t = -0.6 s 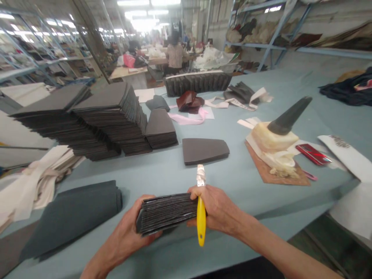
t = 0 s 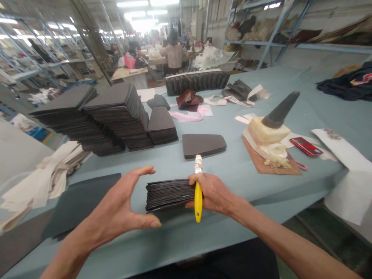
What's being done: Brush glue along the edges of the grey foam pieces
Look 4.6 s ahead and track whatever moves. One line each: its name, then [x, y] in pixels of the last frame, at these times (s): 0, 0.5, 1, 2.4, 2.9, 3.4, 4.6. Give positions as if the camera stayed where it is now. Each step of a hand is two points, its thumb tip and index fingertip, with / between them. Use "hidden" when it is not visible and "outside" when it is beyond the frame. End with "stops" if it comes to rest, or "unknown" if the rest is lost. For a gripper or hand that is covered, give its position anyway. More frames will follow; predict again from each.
yellow-handled glue brush: [198, 190] [197, 190] [199, 190] [187, 150] [181, 66] [173, 71] [163, 86]
bundle of grey foam pieces: [171, 195] [170, 194] [177, 193] [164, 173] [170, 121] [162, 109] [161, 112]
left hand: [160, 218]/[152, 170] [168, 214]/[168, 174] [166, 203]/[170, 192] [157, 182]/[149, 172] [163, 140]/[156, 137] [158, 121]/[156, 123] [158, 124]/[157, 123]
right hand: [187, 208]/[190, 185] [184, 207]/[189, 185] [187, 206]/[190, 186] [183, 171]/[176, 148] [158, 74]/[176, 75] [156, 71]/[167, 83] [152, 92]/[161, 95]

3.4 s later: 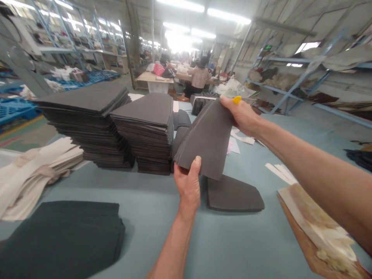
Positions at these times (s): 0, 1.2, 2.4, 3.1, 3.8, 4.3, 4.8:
yellow-handled glue brush: [236, 101] [204, 107] [193, 110] [235, 136] [264, 198] [303, 272] outside
bundle of grey foam pieces: [206, 139] [196, 138] [190, 139] stops
left hand: [199, 156]/[188, 151] [195, 156]/[190, 152] [195, 159]/[188, 162] [183, 161]/[184, 160] [214, 180]/[210, 175] outside/[106, 275] [77, 271]/[73, 255]
right hand: [217, 94]/[217, 109] [190, 110]/[196, 116] [181, 114]/[187, 119] [222, 128]/[228, 131] [254, 193]/[259, 191] [277, 247]/[285, 246] unknown

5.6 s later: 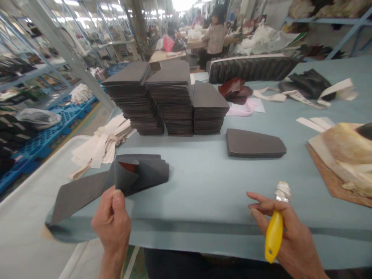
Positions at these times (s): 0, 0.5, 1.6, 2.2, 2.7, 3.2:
yellow-handled glue brush: [277, 221] [302, 229] [275, 214] [279, 220] [280, 220] [305, 225]
dark grey tapered sheet: [127, 174] [202, 192] [201, 185] stops
left hand: [116, 194]/[122, 191] [215, 211]/[212, 189] [217, 212]/[208, 185] [216, 216]/[209, 187] [232, 216]/[214, 185] [228, 213]/[227, 193]
right hand: [248, 211]/[256, 210] [278, 212]/[282, 215] [262, 204]/[261, 206] [265, 207]/[263, 206] [264, 207]/[264, 208] [281, 213]/[289, 214]

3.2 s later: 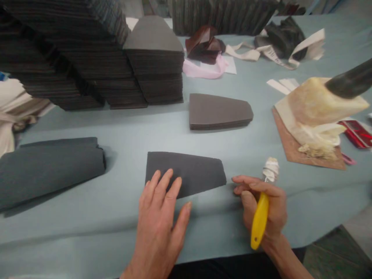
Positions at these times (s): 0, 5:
yellow-handled glue brush: [264, 203] outside
right hand: [241, 191]/[250, 192] outside

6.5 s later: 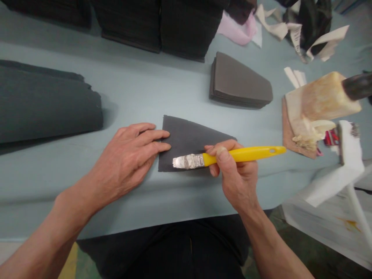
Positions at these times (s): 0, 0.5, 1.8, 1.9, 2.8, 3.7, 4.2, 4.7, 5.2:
yellow-handled glue brush: [228, 157] [249, 150] [241, 154] [242, 153] [257, 151] [303, 158] [260, 164] [225, 165] [213, 163]
left hand: [154, 154]/[169, 149] [150, 153]/[168, 148] [145, 153]/[164, 147] [145, 151]/[164, 147] [147, 150]/[164, 146] [145, 148]/[172, 143] [151, 149]/[167, 147] stops
right hand: [218, 146]/[210, 158] [249, 140]/[234, 150] [251, 141]/[230, 153] [251, 141]/[230, 154] [273, 138]/[249, 147] [333, 149]/[302, 154] [275, 151]/[251, 161] [212, 154]/[205, 167] [197, 154]/[193, 165]

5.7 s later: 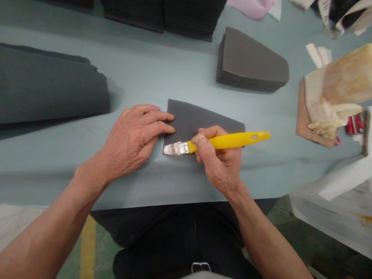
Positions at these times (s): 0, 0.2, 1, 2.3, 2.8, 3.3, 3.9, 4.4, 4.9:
yellow-handled glue brush: [216, 143] [215, 142] [235, 143] [290, 137] [304, 137] [328, 133] [241, 80] [211, 77] [221, 78]
right hand: [196, 135]/[193, 147] [195, 135]/[193, 147] [217, 136]/[210, 146] [280, 128]/[262, 140] [292, 127]/[278, 139] [312, 122]/[292, 137] [222, 66]/[216, 91] [190, 68]/[190, 88] [196, 70]/[198, 89]

